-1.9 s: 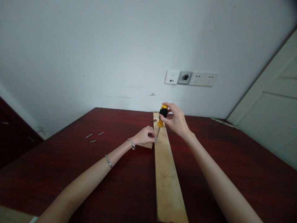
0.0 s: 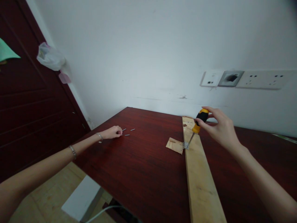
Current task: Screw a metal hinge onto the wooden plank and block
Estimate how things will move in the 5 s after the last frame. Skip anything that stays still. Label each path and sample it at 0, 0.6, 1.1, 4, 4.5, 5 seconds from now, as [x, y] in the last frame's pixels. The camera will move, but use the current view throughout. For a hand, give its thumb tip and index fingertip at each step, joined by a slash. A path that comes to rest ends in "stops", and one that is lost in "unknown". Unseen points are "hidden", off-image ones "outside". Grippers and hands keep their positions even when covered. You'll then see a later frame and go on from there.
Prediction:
yellow and black screwdriver: [197, 128] [199, 125] [192, 131] [146, 123] stops
left hand: [121, 135]/[121, 136] [133, 127]/[133, 128] [196, 127]/[195, 122] unknown
right hand: [199, 120]/[201, 108] [207, 114]/[214, 102] [199, 115]/[201, 105] [185, 149]/[181, 135] [185, 148]/[179, 137] [184, 148]/[179, 133]

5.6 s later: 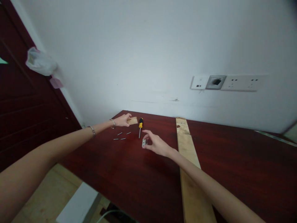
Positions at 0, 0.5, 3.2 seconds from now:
long wooden plank: [191, 162] [191, 162] [192, 135]
small wooden block: [132, 121] [108, 133] hidden
metal hinge: [144, 143] [129, 152] [130, 154]
left hand: [129, 125]/[132, 117] [106, 137]/[107, 131] [169, 123]/[179, 123]
right hand: [144, 148]/[142, 132] [127, 159]/[125, 144] [212, 191]/[211, 164]

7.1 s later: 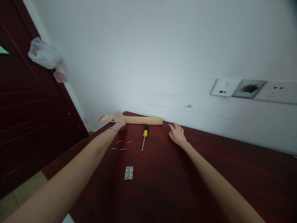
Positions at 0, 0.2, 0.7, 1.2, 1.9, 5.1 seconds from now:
left hand: [123, 119]/[120, 112] [135, 115]/[132, 110] [168, 135]/[161, 129] [168, 138]/[162, 132] [168, 139]/[163, 133] unknown
right hand: [171, 132]/[169, 125] [187, 139]/[187, 132] [212, 156]/[215, 151] [214, 158]/[216, 153] [213, 159]/[215, 154] [155, 125]/[154, 120]

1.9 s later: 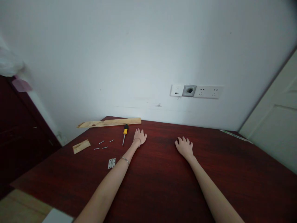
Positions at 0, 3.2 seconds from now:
long wooden plank: [111, 123] [116, 119]
right hand: [176, 141]/[178, 138] [135, 125]/[134, 121]

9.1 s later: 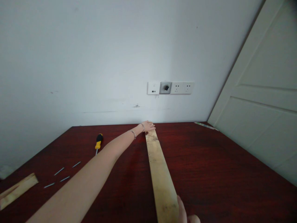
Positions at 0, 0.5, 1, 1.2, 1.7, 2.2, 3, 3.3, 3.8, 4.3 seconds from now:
long wooden plank: [158, 164] [156, 164] [153, 164] stops
small wooden block: [18, 190] [18, 190] [18, 190] [18, 190] [18, 190] [18, 194] [20, 193] [21, 193] [23, 191] [33, 176]
left hand: [149, 130]/[155, 130] [138, 127]/[145, 123] [140, 137]/[147, 132] [136, 137]/[143, 131] [62, 153]/[72, 143] outside/[12, 190] [5, 214]/[13, 189] [6, 213]/[13, 187] [6, 212]/[12, 190] [12, 198]/[36, 167]

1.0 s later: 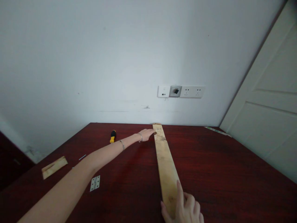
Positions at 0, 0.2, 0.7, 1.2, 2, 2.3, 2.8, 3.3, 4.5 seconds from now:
small wooden block: [54, 167] [54, 167] [54, 167] [54, 170] [55, 169] [56, 169] [57, 169] [65, 157] [147, 153]
left hand: [149, 136]/[156, 132] [146, 135]/[152, 130] [86, 142]/[93, 134] [44, 183]/[51, 166] [47, 183]/[51, 165] [47, 182]/[51, 164] [47, 181]/[50, 166] [53, 170]/[68, 151] [137, 160]/[144, 148]

